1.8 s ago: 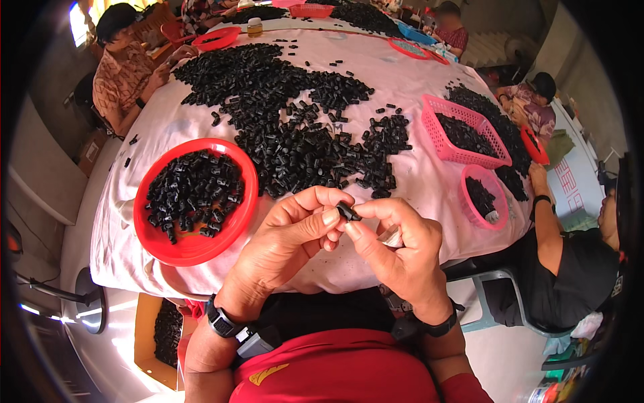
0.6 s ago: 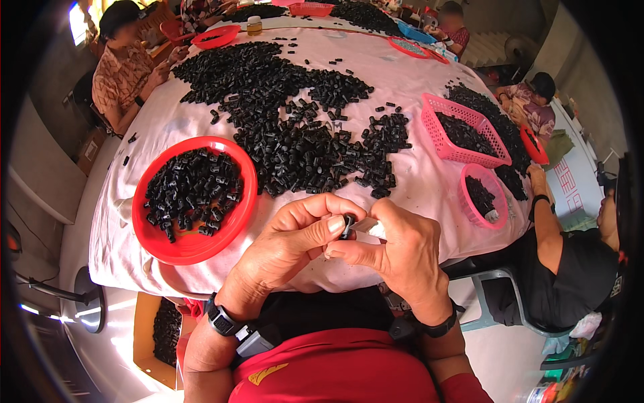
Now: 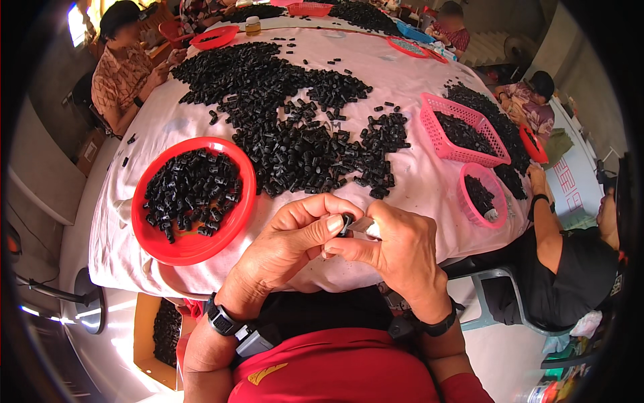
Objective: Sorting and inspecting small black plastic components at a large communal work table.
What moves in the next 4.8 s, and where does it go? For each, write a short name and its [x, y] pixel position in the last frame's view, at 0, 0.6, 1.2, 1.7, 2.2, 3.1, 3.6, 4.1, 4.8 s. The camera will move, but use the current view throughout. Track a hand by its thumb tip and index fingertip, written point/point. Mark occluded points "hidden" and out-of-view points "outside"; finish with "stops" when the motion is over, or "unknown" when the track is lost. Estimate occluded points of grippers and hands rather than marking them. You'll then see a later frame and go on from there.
small white-handled trimming knife: [371, 229] [373, 230] [374, 228] [386, 223] [410, 206] [373, 188] [415, 188] [447, 177] hidden
left hand: [338, 216]/[360, 213] [339, 217]/[359, 212] [334, 217]/[354, 210] [337, 215]/[352, 205] [182, 154]/[207, 141] unknown
right hand: [327, 249]/[368, 227] [327, 251]/[371, 231] [335, 243]/[362, 228] [350, 219]/[348, 212] [377, 195]/[377, 198] [362, 192]/[363, 200] [404, 173]/[391, 180] [430, 179]/[419, 181] [580, 246]/[563, 240]

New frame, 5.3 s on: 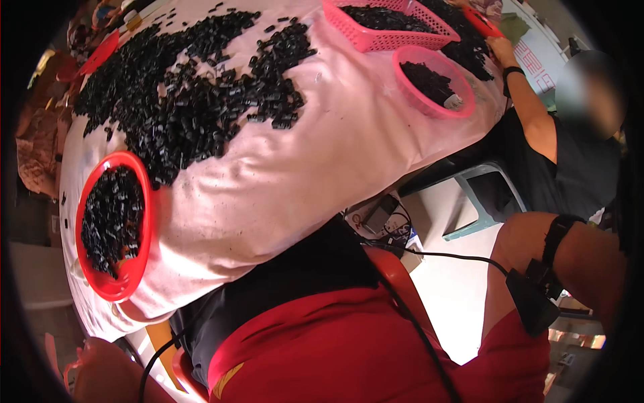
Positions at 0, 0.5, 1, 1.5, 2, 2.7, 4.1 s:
left hand: [207, 83]/[237, 44] [347, 2]/outside [406, 22]/[418, 16] outside [24, 171]/[41, 105] [59, 191]/[71, 138] [130, 132]/[144, 118]
right hand: [602, 172]/[579, 151] [607, 176]/[590, 148] [599, 191]/[584, 161] [603, 171]/[580, 124] unknown

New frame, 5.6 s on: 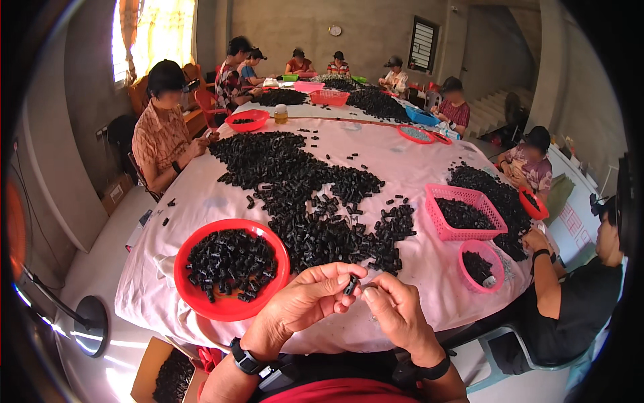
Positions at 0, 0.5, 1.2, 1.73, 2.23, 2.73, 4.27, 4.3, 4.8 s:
small white-handled trimming knife: [368, 290] [379, 299] [383, 298] [383, 298] [383, 298] [381, 297] [390, 301] stops
small black plastic component: [351, 285] [359, 294] [363, 293] stops
left hand: [343, 276]/[363, 271] [352, 285]/[371, 278] [355, 289]/[374, 279] [355, 287]/[374, 277] [354, 287]/[373, 277] [353, 288]/[370, 278] [355, 288]/[368, 273] [354, 287]/[368, 274] [354, 291]/[371, 281]
right hand: [368, 291]/[365, 295] [348, 312]/[370, 297] [349, 309]/[377, 294] [350, 307]/[380, 295] [349, 306]/[382, 296] [350, 304]/[382, 298] [364, 308]/[367, 277] [364, 309]/[367, 277] [353, 313]/[378, 293]

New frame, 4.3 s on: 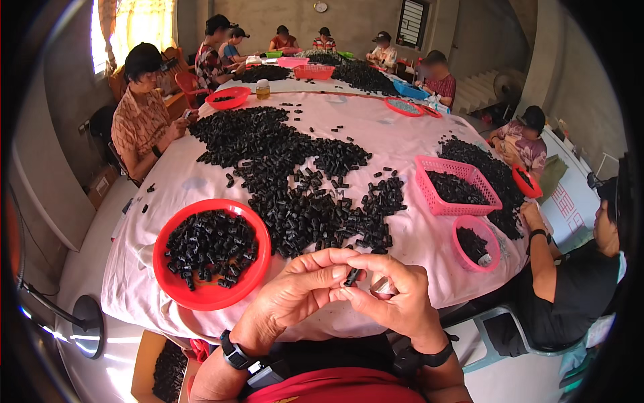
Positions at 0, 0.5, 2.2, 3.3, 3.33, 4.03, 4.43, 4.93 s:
small white-handled trimming knife: [380, 285] [378, 282] [367, 280] [370, 280] [370, 280] [388, 284] [379, 291] [366, 308]
right hand: [351, 294]/[353, 257] [339, 299]/[367, 276] [332, 296]/[365, 274] [332, 298]/[369, 278] [332, 299]/[370, 278] [356, 287]/[357, 264] [342, 289]/[358, 278] [345, 285]/[354, 277]

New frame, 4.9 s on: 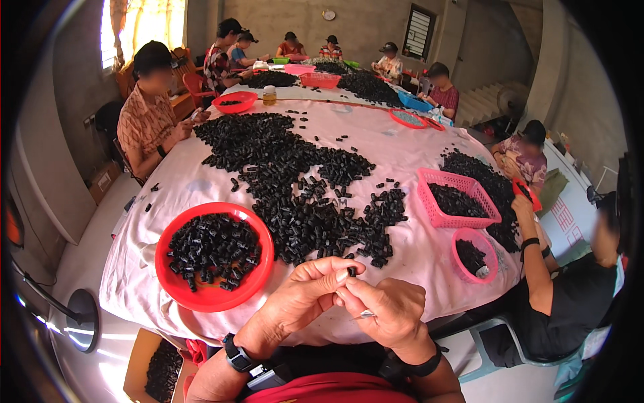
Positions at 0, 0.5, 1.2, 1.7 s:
small white-handled trimming knife: [366, 314] [373, 288] stops
right hand: [347, 291]/[356, 284] [335, 304]/[365, 284] [335, 301]/[364, 284] [336, 298]/[361, 281]

